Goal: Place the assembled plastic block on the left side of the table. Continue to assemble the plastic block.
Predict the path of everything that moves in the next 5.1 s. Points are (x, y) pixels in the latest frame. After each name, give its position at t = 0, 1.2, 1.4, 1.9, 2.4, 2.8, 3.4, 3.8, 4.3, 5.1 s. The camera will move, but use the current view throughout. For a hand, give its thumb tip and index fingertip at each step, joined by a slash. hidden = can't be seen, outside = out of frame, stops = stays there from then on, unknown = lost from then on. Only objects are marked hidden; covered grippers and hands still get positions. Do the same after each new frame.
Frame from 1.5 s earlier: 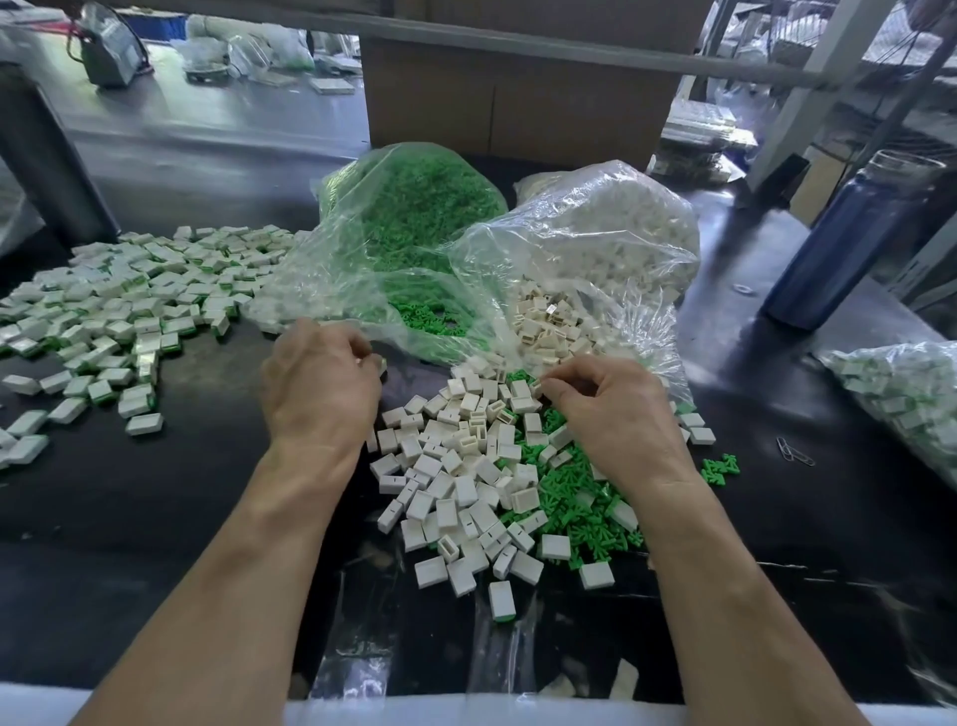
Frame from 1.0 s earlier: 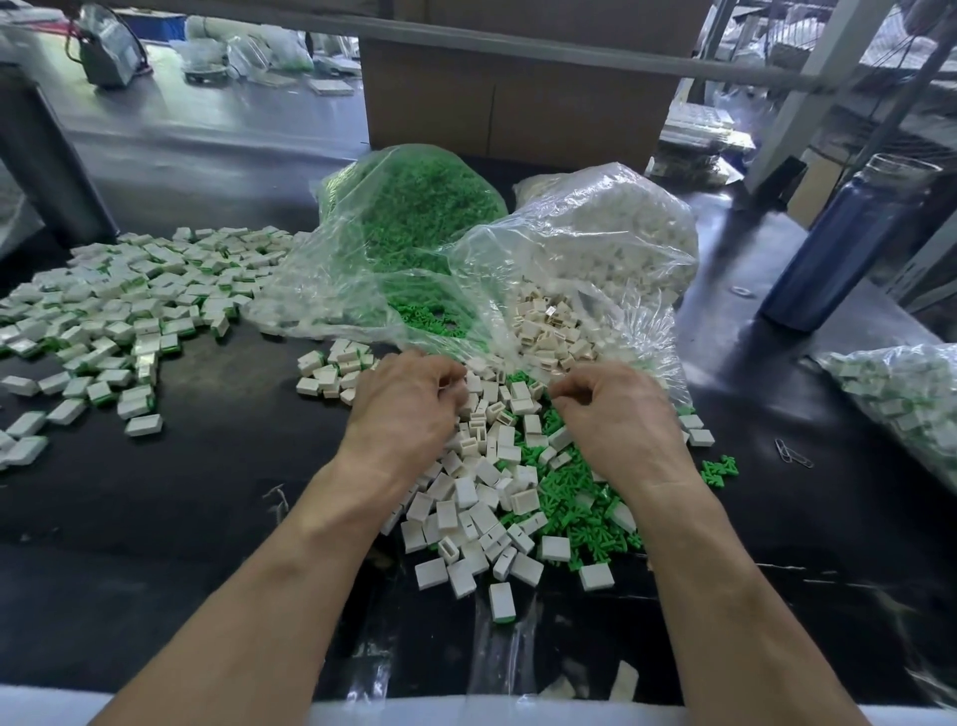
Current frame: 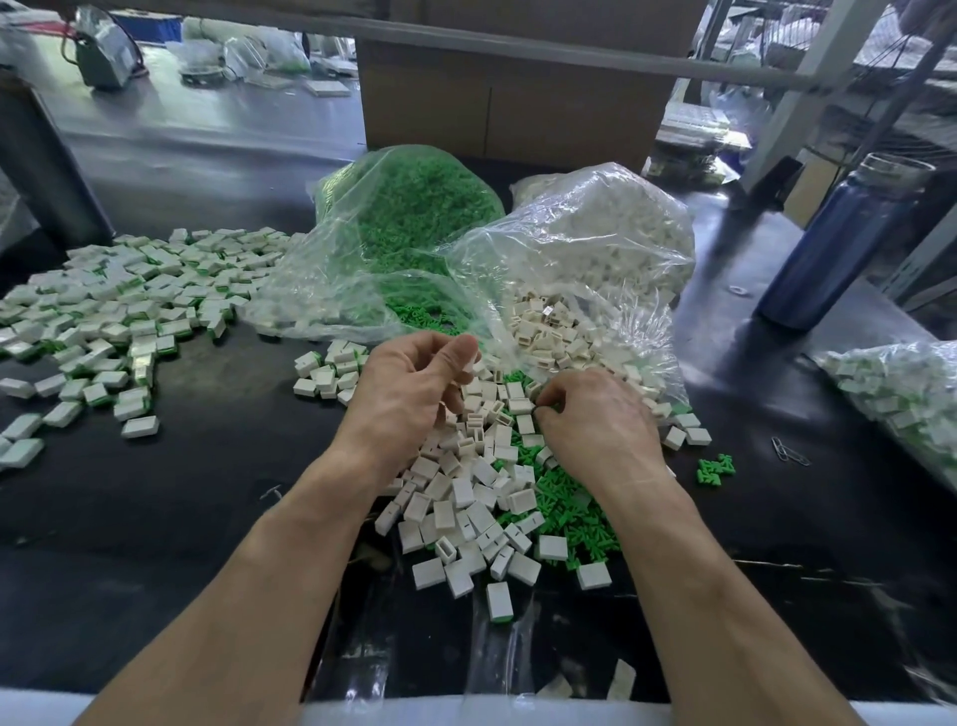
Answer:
white plastic block shell: (468, 364) (491, 353) (492, 352) (492, 358) (496, 361) (495, 365) (490, 380) (491, 370) (528, 372) (543, 368)
green plastic insert: hidden (512, 348) (512, 343) (507, 358) (509, 358) (505, 356) (498, 375) (497, 364) (538, 369) (552, 362)
left hand: (470, 336)/(474, 359) (498, 359)/(493, 349) (495, 360)/(495, 349) (501, 366)/(498, 357) (502, 369)/(497, 364) (506, 375)/(497, 373) (497, 391)/(496, 385) (496, 380)/(496, 378) (529, 382)/(524, 370) (546, 382)/(547, 372)
right hand: (544, 400)/(538, 398) (515, 362)/(516, 340) (518, 358)/(515, 335) (514, 359)/(501, 343) (521, 359)/(520, 343) (512, 360)/(512, 352) (504, 382)/(503, 380) (503, 372)/(500, 362) (556, 329)/(505, 401) (561, 335)/(497, 348)

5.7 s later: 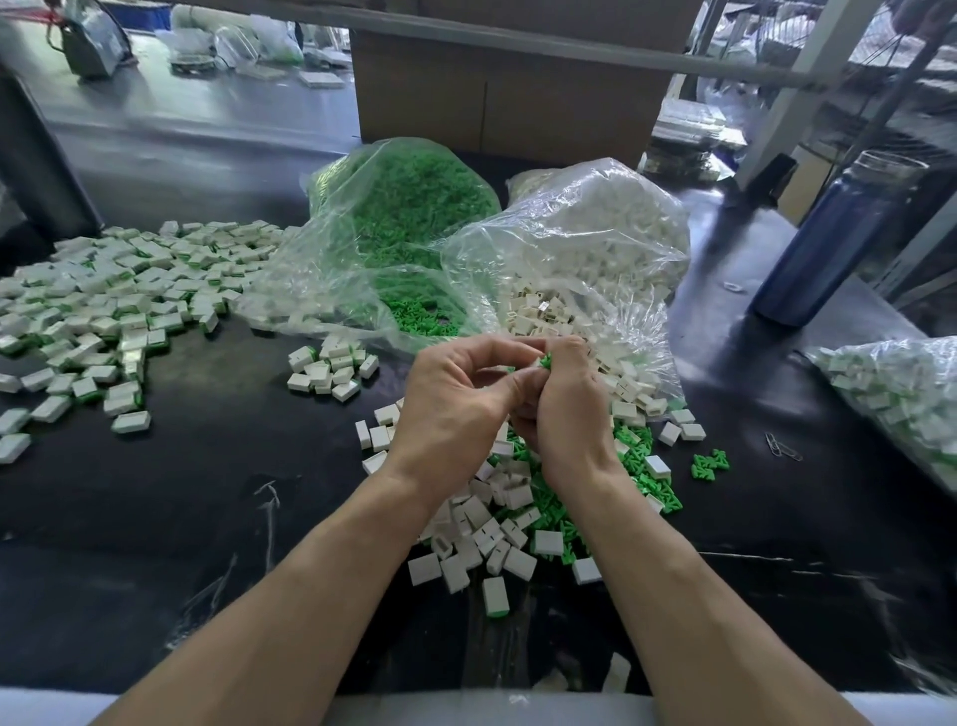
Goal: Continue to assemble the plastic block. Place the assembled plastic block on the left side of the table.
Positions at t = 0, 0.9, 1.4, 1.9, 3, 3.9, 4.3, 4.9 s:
white plastic block shell: (538, 364) (539, 363) (538, 363) (537, 363) (498, 353) (340, 347) hidden hidden
green plastic insert: (546, 361) (542, 358) hidden hidden (507, 353) hidden hidden hidden
left hand: (537, 377)/(543, 370) (538, 376)/(545, 367) (535, 375)/(545, 371) (536, 376)/(546, 370) (501, 362)/(504, 342) (347, 347)/(343, 332) (442, 378)/(432, 378) (462, 375)/(455, 385)
right hand: (550, 337)/(489, 350) (552, 334)/(496, 339) (545, 336)/(485, 340) (546, 335)/(487, 337) (512, 356)/(510, 359) (551, 367)/(541, 367) (542, 402)/(543, 395) (541, 404)/(536, 406)

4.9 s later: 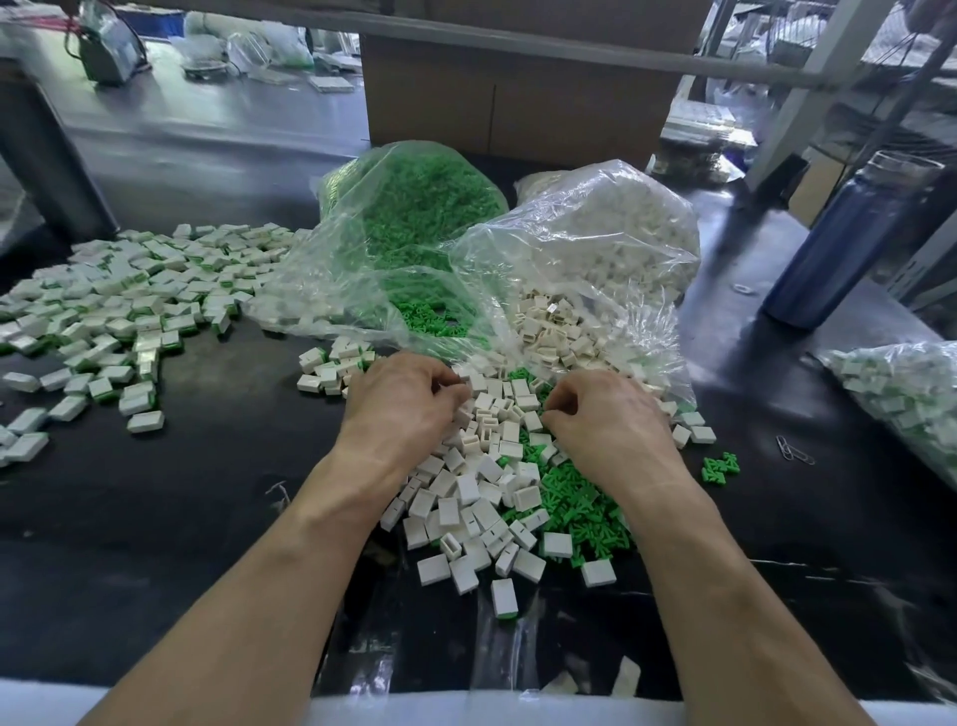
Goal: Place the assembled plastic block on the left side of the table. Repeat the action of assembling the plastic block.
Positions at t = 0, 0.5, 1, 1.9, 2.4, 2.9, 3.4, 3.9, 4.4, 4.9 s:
white plastic block shell: hidden hidden (477, 354) (500, 355) (503, 356) (507, 356) (505, 357) (502, 357) (506, 346) (550, 366)
green plastic insert: hidden hidden hidden (520, 348) (520, 350) (518, 354) (516, 351) (506, 352) (517, 340) (557, 363)
left hand: (471, 377)/(464, 387) (472, 379)/(465, 381) (482, 362)/(488, 341) (505, 368)/(505, 343) (511, 366)/(516, 342) (507, 363)/(506, 350) (508, 365)/(507, 365) (499, 362)/(502, 362) (508, 351)/(508, 349) (549, 378)/(548, 370)
right hand: (550, 406)/(544, 407) (552, 414)/(547, 411) (537, 365)/(534, 358) (534, 347)/(528, 336) (529, 349)/(533, 340) (520, 353)/(523, 339) (522, 352)/(522, 341) (515, 354)/(513, 347) (545, 338)/(522, 334) (562, 332)/(502, 364)

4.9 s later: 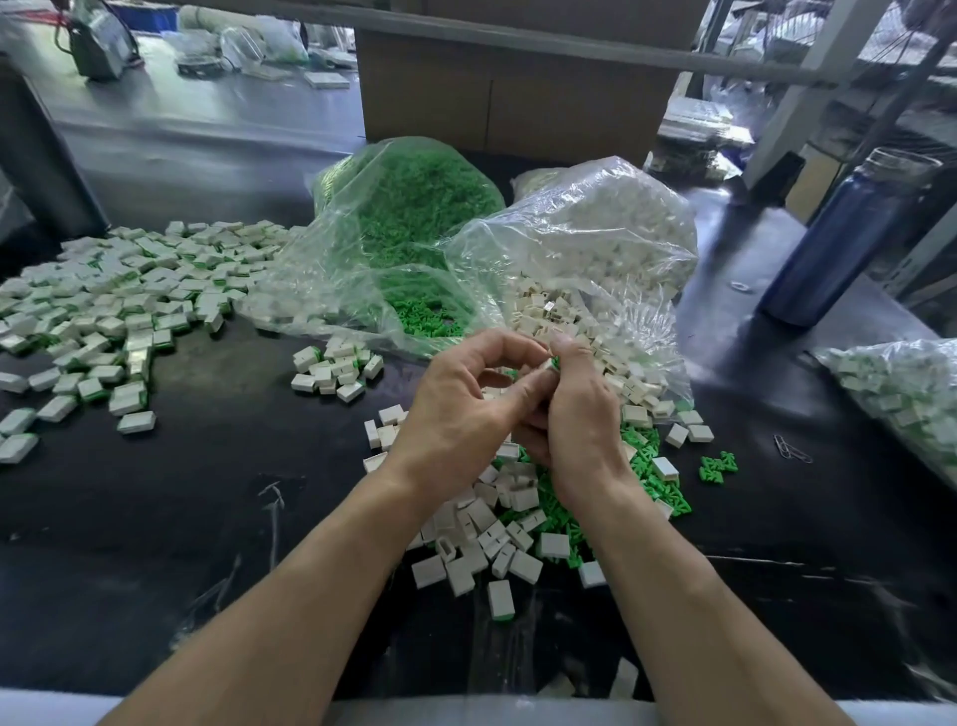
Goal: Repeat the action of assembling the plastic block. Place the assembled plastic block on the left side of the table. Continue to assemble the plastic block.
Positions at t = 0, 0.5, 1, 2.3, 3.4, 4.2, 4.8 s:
white plastic block shell: hidden hidden hidden hidden hidden (464, 363) (474, 340)
left hand: (546, 377)/(545, 369) (542, 378)/(547, 372) (544, 381)/(548, 373) (389, 354)/(399, 353) (441, 392)/(450, 399) (470, 375)/(474, 353) (477, 347)/(475, 336)
right hand: (560, 330)/(498, 363) (560, 340)/(500, 349) (558, 344)/(499, 341) (536, 362)/(532, 375) (539, 406)/(538, 360) (535, 407)/(536, 391) (534, 359)/(522, 339)

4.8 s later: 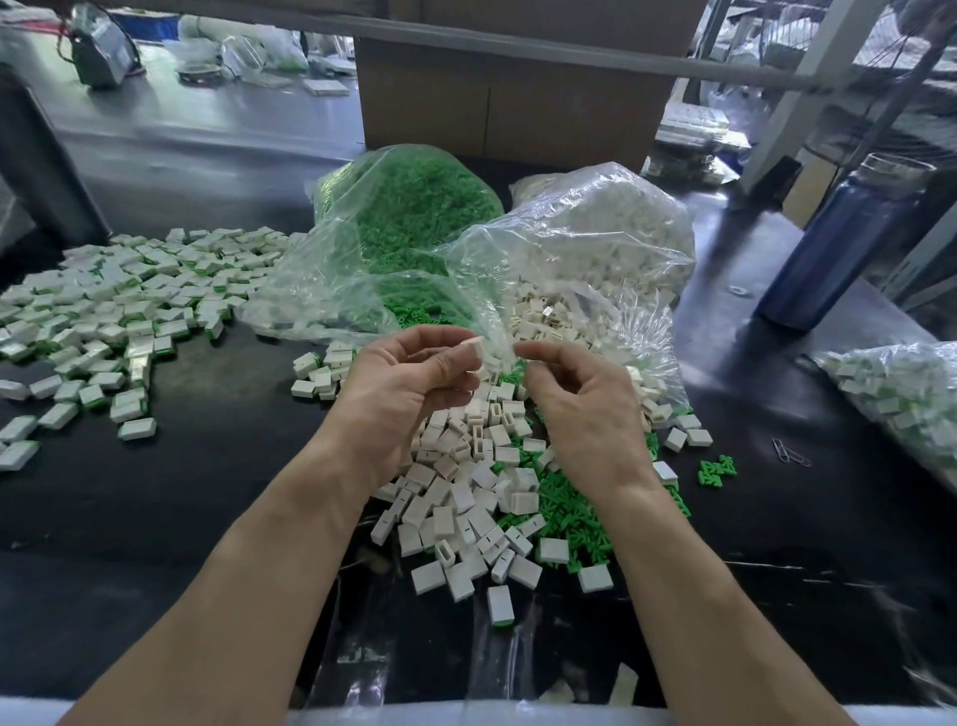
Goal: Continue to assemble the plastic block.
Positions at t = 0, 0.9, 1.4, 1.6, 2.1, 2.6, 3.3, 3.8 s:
white plastic block shell: (473, 346) (502, 366) (504, 366) (498, 373) (499, 372) (498, 369) (542, 373) (546, 373)
green plastic insert: (520, 359) (511, 354) (512, 357) (502, 367) (503, 365) (506, 365) (551, 369) (555, 370)
left hand: (476, 353)/(474, 342) (499, 370)/(495, 364) (505, 373)/(500, 367) (504, 382)/(504, 374) (498, 390)/(500, 377) (504, 376)/(503, 373) (537, 381)/(544, 369) (542, 382)/(550, 374)
right hand: (532, 365)/(521, 344) (523, 348)/(520, 347) (523, 352)/(521, 355) (511, 363)/(509, 365) (505, 373)/(505, 380) (511, 366)/(509, 369) (563, 328)/(504, 378) (565, 336)/(498, 346)

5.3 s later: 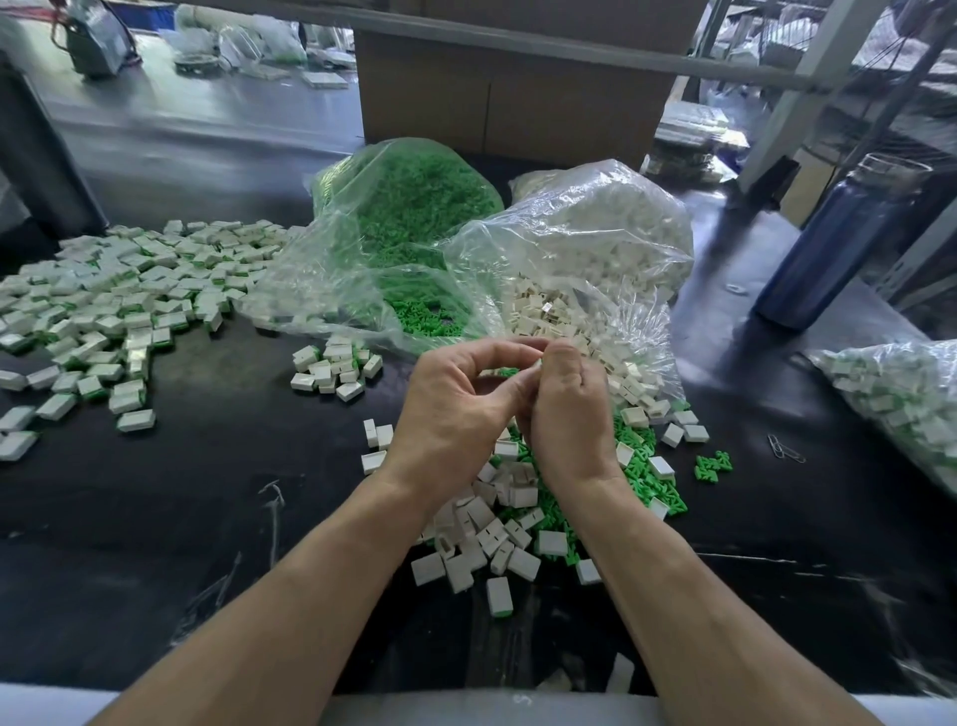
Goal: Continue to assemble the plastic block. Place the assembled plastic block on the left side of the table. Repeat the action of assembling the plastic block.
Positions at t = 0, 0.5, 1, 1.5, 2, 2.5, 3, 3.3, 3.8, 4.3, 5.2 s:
white plastic block shell: (538, 364) (532, 355) (503, 350) (422, 351) (355, 352) hidden hidden hidden hidden hidden hidden
green plastic insert: hidden (539, 352) (509, 347) hidden hidden hidden hidden hidden hidden hidden hidden
white plastic block shell: hidden hidden hidden hidden hidden hidden hidden (459, 379) (473, 359) (496, 355) (498, 365)
left hand: (539, 376)/(551, 366) (529, 366)/(535, 356) (506, 359)/(508, 344) (463, 368)/(467, 365) (360, 345)/(371, 334) (458, 375)/(462, 370) (463, 374)/(472, 362) (461, 379)/(472, 361) (482, 359)/(484, 349) (501, 368)/(516, 345) (504, 375)/(504, 367)
right hand: (553, 338)/(495, 340) (574, 318)/(508, 369) (516, 347)/(509, 351) (533, 348)/(524, 359) (555, 358)/(550, 372) (545, 391)/(540, 392) (540, 400)/(546, 395) (539, 386)/(543, 384) (527, 358)/(530, 337) (523, 355)/(524, 334) (512, 364)/(510, 351)

